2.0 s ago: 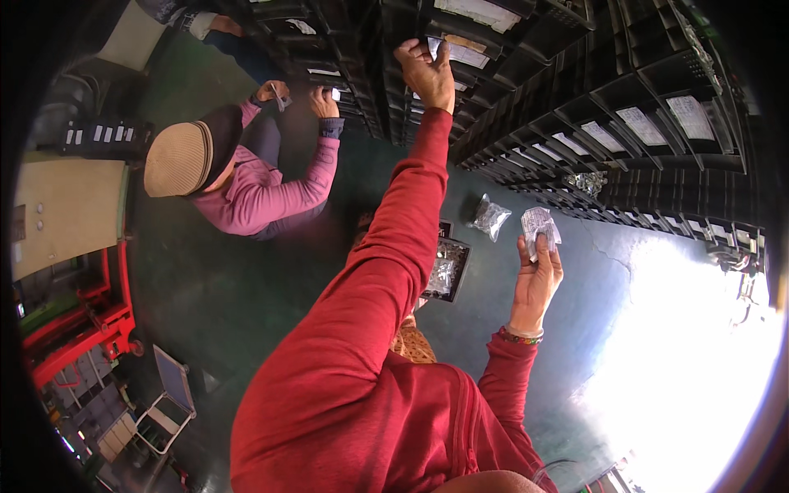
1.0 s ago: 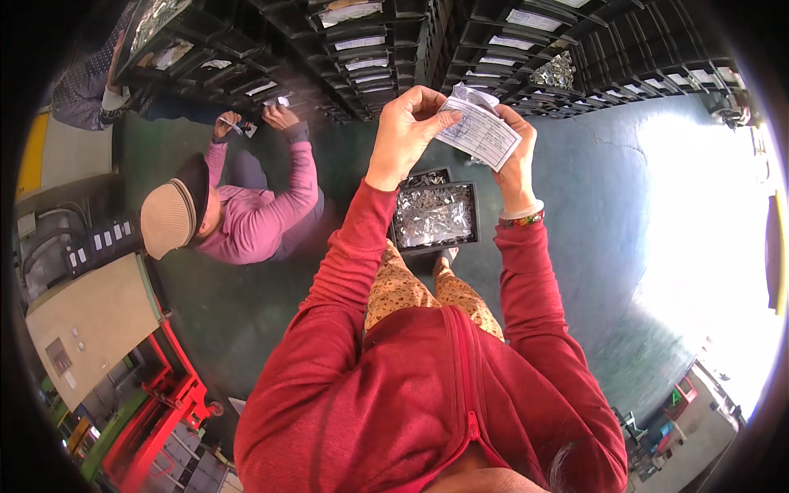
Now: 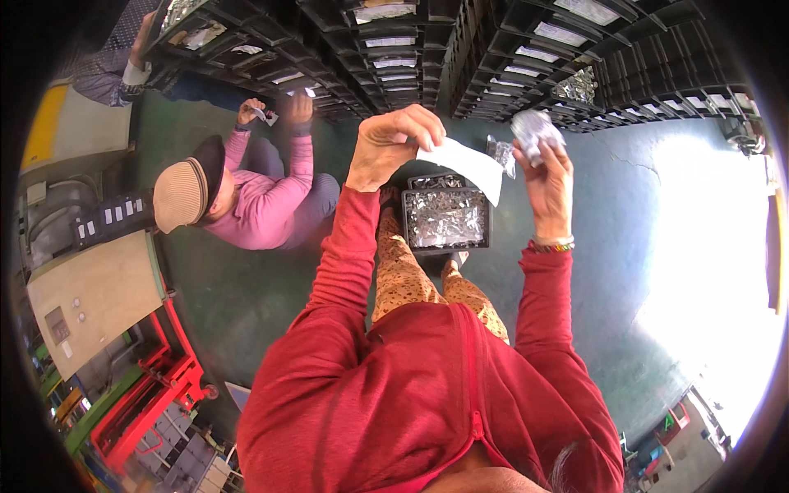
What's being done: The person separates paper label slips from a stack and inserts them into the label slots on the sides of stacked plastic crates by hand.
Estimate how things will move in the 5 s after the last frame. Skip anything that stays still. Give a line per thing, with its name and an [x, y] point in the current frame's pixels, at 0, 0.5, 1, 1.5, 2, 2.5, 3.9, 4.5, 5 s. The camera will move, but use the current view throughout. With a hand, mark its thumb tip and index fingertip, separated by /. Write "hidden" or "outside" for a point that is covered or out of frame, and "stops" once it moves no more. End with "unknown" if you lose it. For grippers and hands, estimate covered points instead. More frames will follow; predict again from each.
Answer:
stack of paper label slips: [535, 132] [505, 147] [481, 134] [480, 136] [483, 136] [472, 148] [504, 172] [502, 176] [502, 169]
white paper label slip: [466, 165] [459, 111] [464, 133] hidden hidden hidden hidden hidden hidden
left hand: [435, 152]/[426, 146] [428, 110]/[423, 102] [445, 125]/[448, 121] [460, 136]/[451, 125] [456, 136]/[449, 123] [427, 109]/[414, 89] [376, 50]/[372, 51] [376, 48]/[373, 48] [375, 40]/[371, 44]
right hand: [542, 146]/[539, 132] [517, 151]/[514, 138] [486, 139]/[510, 114] [494, 138]/[515, 124] [508, 135]/[540, 119] [476, 156]/[473, 144] [508, 180]/[508, 170] stops

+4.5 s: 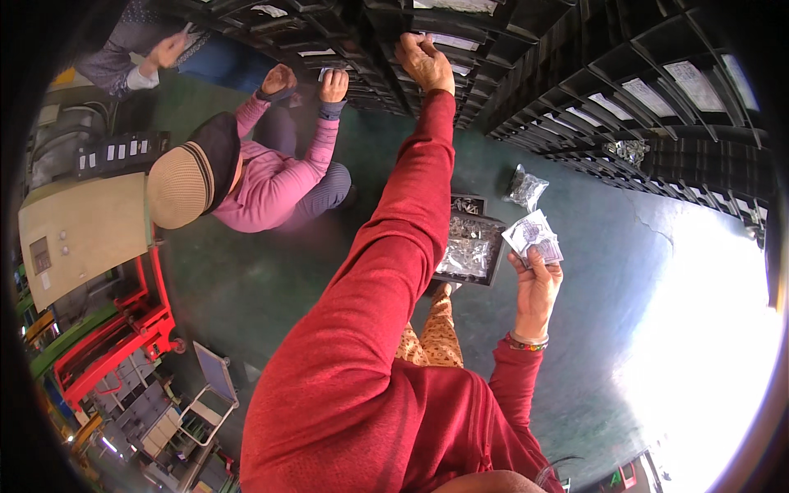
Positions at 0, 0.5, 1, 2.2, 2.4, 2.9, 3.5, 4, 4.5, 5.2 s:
stack of paper label slips: [533, 238] [536, 232] [557, 254] [545, 260] [566, 267] [588, 266] [538, 200] [484, 191] [495, 220] [525, 245]
white paper label slip: [451, 41] [452, 34] [446, 39] [453, 47] [464, 58] [494, 92] [537, 201] [489, 185] hidden hidden
left hand: [427, 42]/[425, 41] [429, 32]/[423, 36] [436, 51]/[430, 53] [440, 45]/[432, 46] [458, 38]/[446, 39] [458, 78]/[451, 81] [511, 186]/[504, 165] [466, 156]/[460, 136] [420, 68]/[414, 67] [436, 56]/[427, 56]
right hand: [534, 249]/[539, 236] [537, 246]/[541, 233] [556, 267]/[560, 251] [546, 274]/[551, 261] [562, 284]/[568, 275] [584, 280]/[592, 270] [530, 207]/[530, 189] [492, 195]/[488, 189] [502, 225]/[500, 218] [529, 251]/[529, 245]

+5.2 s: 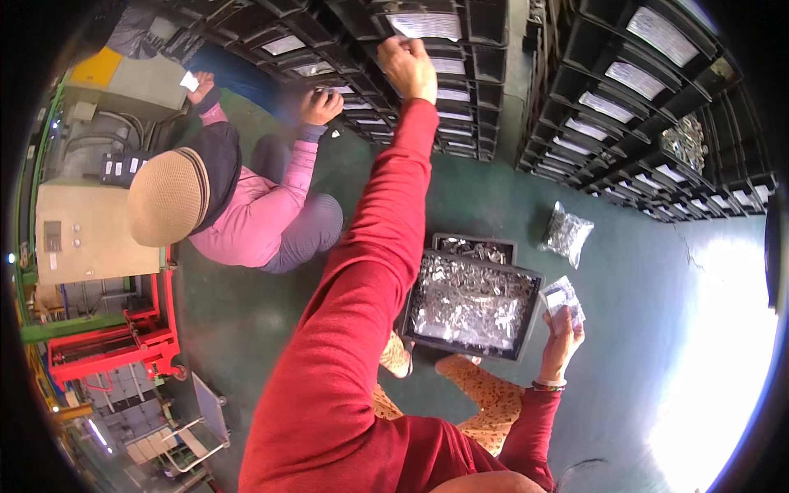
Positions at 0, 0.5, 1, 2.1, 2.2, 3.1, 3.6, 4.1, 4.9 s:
stack of paper label slips: [562, 302] [567, 241] [558, 312] [562, 287] [564, 284] [560, 231] [525, 231] [517, 241] [537, 259]
white paper label slip: [424, 25] [418, 21] [415, 21] [408, 34] [410, 28] [534, 198] [516, 231] hidden hidden
left hand: [414, 41]/[404, 43] [406, 15]/[393, 19] [410, 18]/[406, 26] [416, 18]/[405, 20] [429, 19]/[419, 17] [534, 177]/[541, 170] [516, 215]/[509, 200] [423, 95]/[415, 91] [421, 59]/[406, 57]
right hand: [568, 310]/[568, 302] [571, 252]/[572, 242] [559, 319]/[563, 312] [565, 298]/[568, 288] [568, 293]/[570, 283] [563, 250]/[565, 235] [553, 231]/[529, 214] [520, 254]/[519, 243] [539, 270]/[542, 261]

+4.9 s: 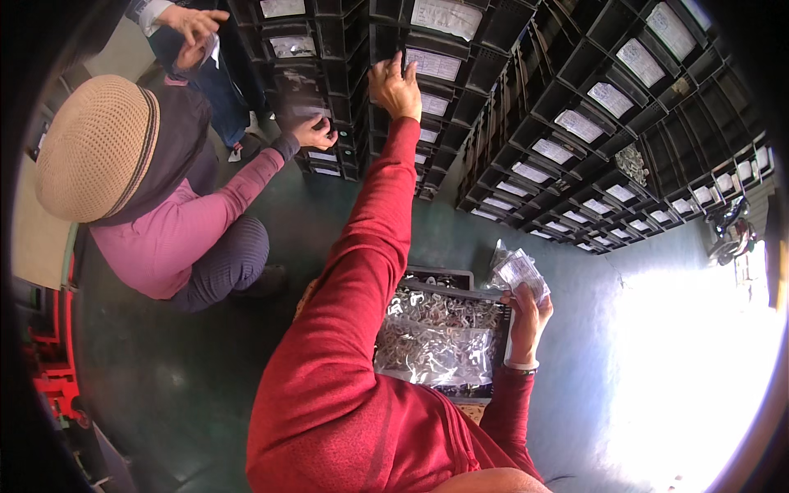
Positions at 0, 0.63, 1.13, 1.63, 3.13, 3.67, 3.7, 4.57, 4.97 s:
stack of paper label slips: [521, 275] [524, 277] [521, 248] [494, 235] [508, 292] stops
white paper label slip: [433, 64] [435, 65] [511, 155] [490, 231] hidden hidden hidden hidden hidden
left hand: [414, 65]/[400, 59] [412, 59]/[408, 61] [480, 137]/[474, 128] [477, 214]/[472, 207] [411, 106]/[400, 106] stops
right hand: [527, 286]/[526, 277] [529, 288]/[529, 279] [527, 264]/[523, 253] [523, 235]/[498, 223] [514, 297]/[513, 290] [514, 304]/[513, 298] stops

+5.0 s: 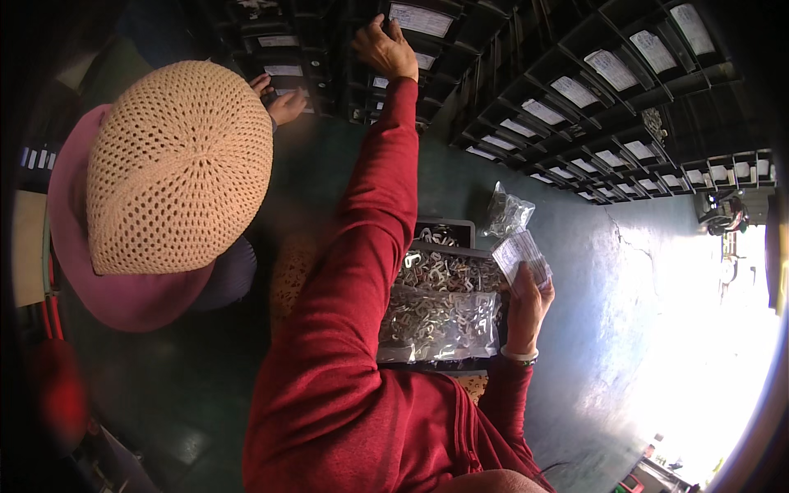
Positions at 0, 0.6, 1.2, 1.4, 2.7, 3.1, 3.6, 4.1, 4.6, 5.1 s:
stack of paper label slips: [521, 258] [528, 266] [517, 256] [520, 261] [504, 257] stops
left hand: [394, 24]/[383, 23] [391, 19]/[384, 18] [400, 16]/[391, 13] [394, 18]/[392, 17] [424, 18]/[437, 20] [429, 19]/[441, 24] [420, 22]/[434, 24] [423, 28]/[432, 32] [424, 29]/[423, 31] [416, 24]/[433, 26]
right hand: [529, 267]/[525, 259] [533, 275]/[530, 268] [523, 263]/[520, 255] [526, 269]/[524, 261] [510, 264]/[510, 257] stops

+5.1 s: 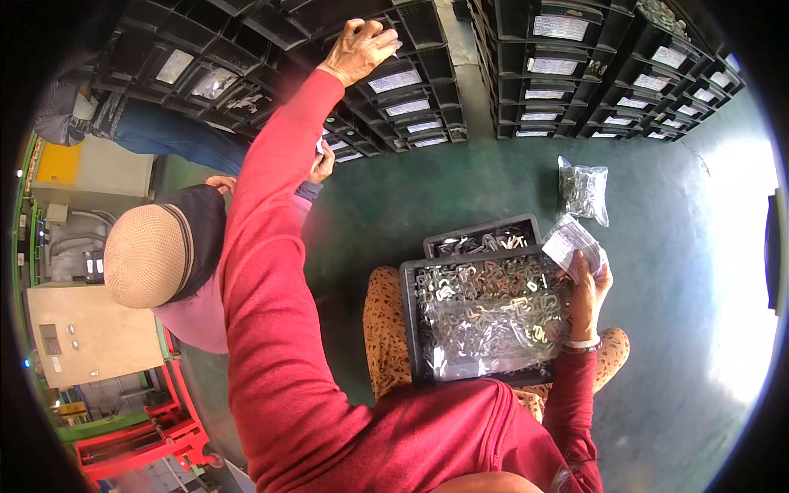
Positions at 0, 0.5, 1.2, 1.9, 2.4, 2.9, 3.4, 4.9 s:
stack of paper label slips: [573, 245] [575, 249] [574, 248] [574, 245] [575, 245] [574, 245] [542, 218] [572, 200]
white paper label slip: [390, 47] [385, 47] [386, 50] [358, 67] [364, 74] [347, 78] [377, 146] hidden
left hand: [382, 50]/[397, 44] [374, 61]/[385, 55] [374, 53]/[390, 47] [341, 80]/[353, 71] [351, 78]/[363, 70] [332, 94]/[342, 85] [371, 139]/[386, 135] [391, 93]/[381, 97]
right hand: [580, 252]/[580, 244] [581, 253]/[581, 247] [582, 254]/[583, 247] [581, 253]/[582, 243] [582, 252]/[583, 243] [581, 252]/[582, 243] [551, 229]/[550, 221] [578, 208]/[578, 200]

